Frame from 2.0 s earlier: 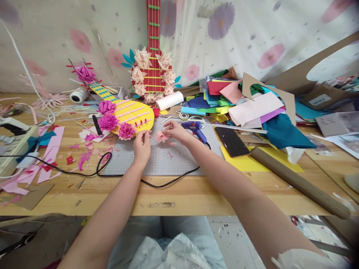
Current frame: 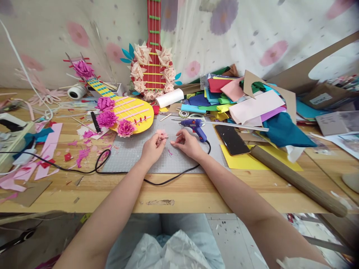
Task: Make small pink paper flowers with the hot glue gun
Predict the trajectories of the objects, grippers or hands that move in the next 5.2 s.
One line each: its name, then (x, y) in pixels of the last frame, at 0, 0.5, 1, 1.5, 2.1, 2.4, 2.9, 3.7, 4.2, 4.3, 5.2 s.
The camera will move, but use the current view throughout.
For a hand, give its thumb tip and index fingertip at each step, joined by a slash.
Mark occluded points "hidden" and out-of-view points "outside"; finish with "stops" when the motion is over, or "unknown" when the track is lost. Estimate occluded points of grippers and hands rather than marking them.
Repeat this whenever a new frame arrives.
blue hot glue gun: (194, 126) (194, 126) (194, 126) (196, 122) (185, 132) (185, 132) (185, 131) (193, 125) stops
small pink paper petal: (172, 143) (170, 143) (157, 133) (159, 137) (161, 137) (162, 137) (163, 137) (157, 136) stops
left hand: (165, 141)/(165, 141) (174, 144)/(173, 141) (160, 133)/(157, 130) (164, 137)/(160, 136) (164, 136)/(159, 136) (164, 136)/(159, 135) (165, 137)/(161, 136) (160, 135)/(152, 134) (159, 136)/(154, 132) (160, 136)/(155, 132) (158, 131)/(154, 133)
right hand: (172, 143)/(177, 137) (172, 144)/(176, 135) (197, 138)/(204, 141) (190, 129)/(193, 130) (181, 139)/(183, 139) (180, 139)/(181, 138) (181, 138)/(180, 135) (189, 131)/(197, 129) (178, 141)/(183, 139) (175, 139)/(179, 137) (161, 139)/(164, 124)

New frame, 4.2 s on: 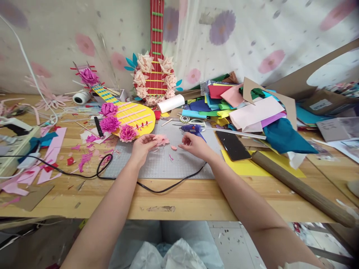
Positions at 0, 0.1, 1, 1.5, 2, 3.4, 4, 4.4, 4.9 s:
left hand: (161, 141)/(156, 137) (161, 141)/(156, 137) (160, 136)/(156, 138) (166, 142)/(163, 145) (166, 143)/(162, 145) (166, 141)/(158, 139) (167, 140)/(158, 139) (156, 133)/(152, 136) unknown
right hand: (179, 146)/(184, 144) (177, 144)/(180, 142) (162, 144)/(165, 129) (167, 147)/(166, 130) (168, 147)/(167, 132) (164, 146)/(167, 132) (165, 144)/(168, 133) (166, 140)/(169, 129) (173, 139)/(172, 130)

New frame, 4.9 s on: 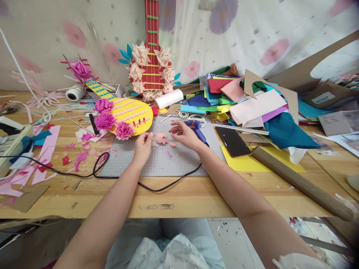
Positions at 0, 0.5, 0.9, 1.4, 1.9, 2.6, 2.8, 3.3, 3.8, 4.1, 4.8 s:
small pink paper flower: (162, 138) (162, 138) (162, 138) (162, 138) (162, 138) (163, 138) (163, 137) (166, 137) (172, 141) stops
right hand: (172, 136)/(170, 127) (177, 143)/(176, 142) (175, 145)/(174, 142) (176, 144)/(176, 141) (178, 142)/(177, 139) (176, 144)/(178, 137) (179, 142)/(179, 136) (179, 140)/(180, 134) (173, 136)/(177, 129) (175, 136)/(179, 130) (171, 137)/(177, 130)

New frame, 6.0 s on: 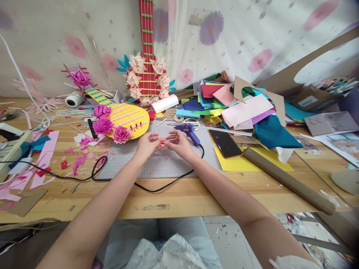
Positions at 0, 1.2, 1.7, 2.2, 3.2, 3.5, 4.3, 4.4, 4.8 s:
small pink paper flower: (163, 143) (163, 142) (160, 138) (160, 136) (156, 135) (157, 140) (159, 138) (160, 138) (158, 141)
left hand: (162, 140)/(159, 135) (161, 134)/(156, 135) (161, 137)/(154, 133) (160, 136)/(152, 129) (156, 139)/(153, 125) (151, 144)/(151, 128) (158, 141)/(157, 130) (160, 140)/(157, 129) (157, 142)/(156, 132)
right hand: (164, 141)/(170, 134) (166, 138)/(170, 132) (175, 145)/(176, 143) (196, 145)/(205, 148) (159, 136)/(163, 128) (161, 141)/(162, 131) (175, 147)/(173, 141) (172, 147)/(172, 142) (176, 147)/(172, 142)

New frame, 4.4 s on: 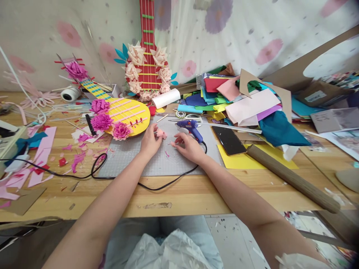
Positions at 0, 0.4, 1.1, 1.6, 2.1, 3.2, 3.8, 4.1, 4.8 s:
left hand: (161, 137)/(158, 125) (158, 139)/(157, 128) (151, 132)/(153, 136) (141, 124)/(137, 120) (121, 115)/(109, 111) (150, 128)/(153, 135) (162, 142)/(162, 141) (157, 137)/(157, 142) (159, 142)/(159, 136)
right hand: (174, 144)/(174, 139) (177, 144)/(174, 139) (174, 143)/(171, 135) (162, 133)/(156, 124) (165, 133)/(160, 128) (177, 139)/(170, 134) (178, 143)/(178, 142) (177, 146)/(175, 144) (173, 147)/(176, 144)

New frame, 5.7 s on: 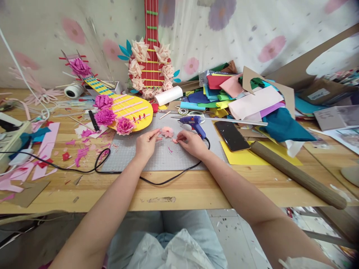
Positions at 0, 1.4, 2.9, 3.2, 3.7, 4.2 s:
left hand: (158, 134)/(161, 129) (170, 140)/(174, 135) (173, 142)/(170, 143) (175, 139)/(171, 143) (163, 127)/(161, 133) (170, 140)/(171, 141)
right hand: (177, 141)/(177, 140) (180, 135)/(185, 131) (172, 141)/(174, 142) (172, 139)/(172, 141) (174, 137)/(177, 138) (172, 139)/(177, 137)

